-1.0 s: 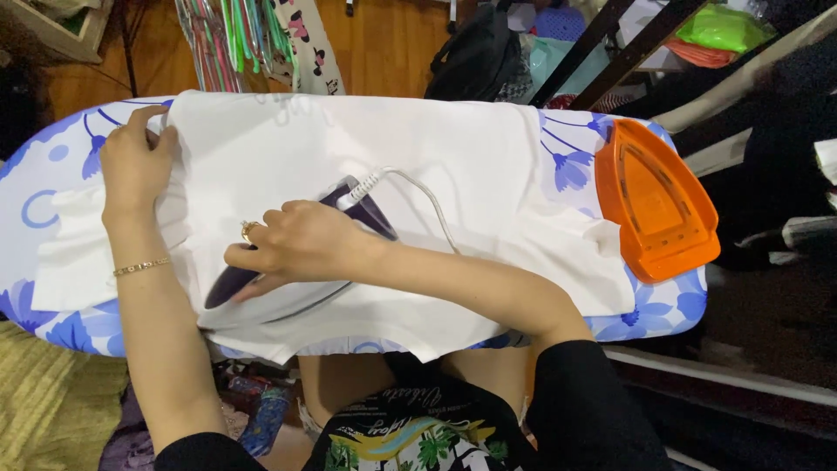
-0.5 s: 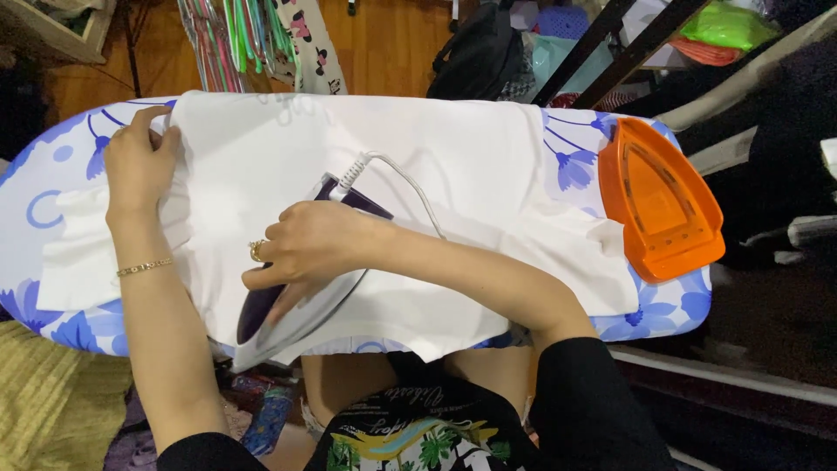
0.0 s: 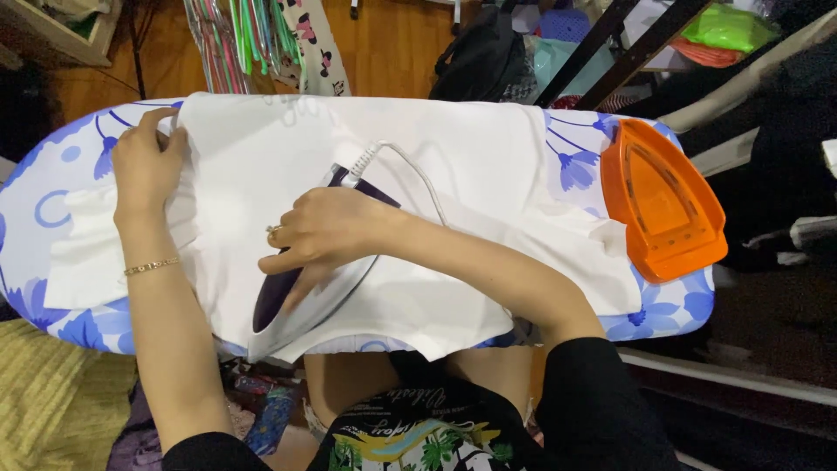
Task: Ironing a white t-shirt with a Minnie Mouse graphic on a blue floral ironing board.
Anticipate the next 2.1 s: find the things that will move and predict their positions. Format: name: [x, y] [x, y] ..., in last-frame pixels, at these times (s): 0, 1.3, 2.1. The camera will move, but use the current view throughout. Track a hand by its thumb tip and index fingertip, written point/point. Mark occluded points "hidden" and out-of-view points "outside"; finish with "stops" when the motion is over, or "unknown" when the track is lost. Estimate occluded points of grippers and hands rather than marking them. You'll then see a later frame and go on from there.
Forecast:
purple and white steam iron: [322, 259] [377, 236] [433, 240]
right hand: [283, 314]/[276, 256] [335, 237]/[378, 208] [398, 236]/[441, 213]

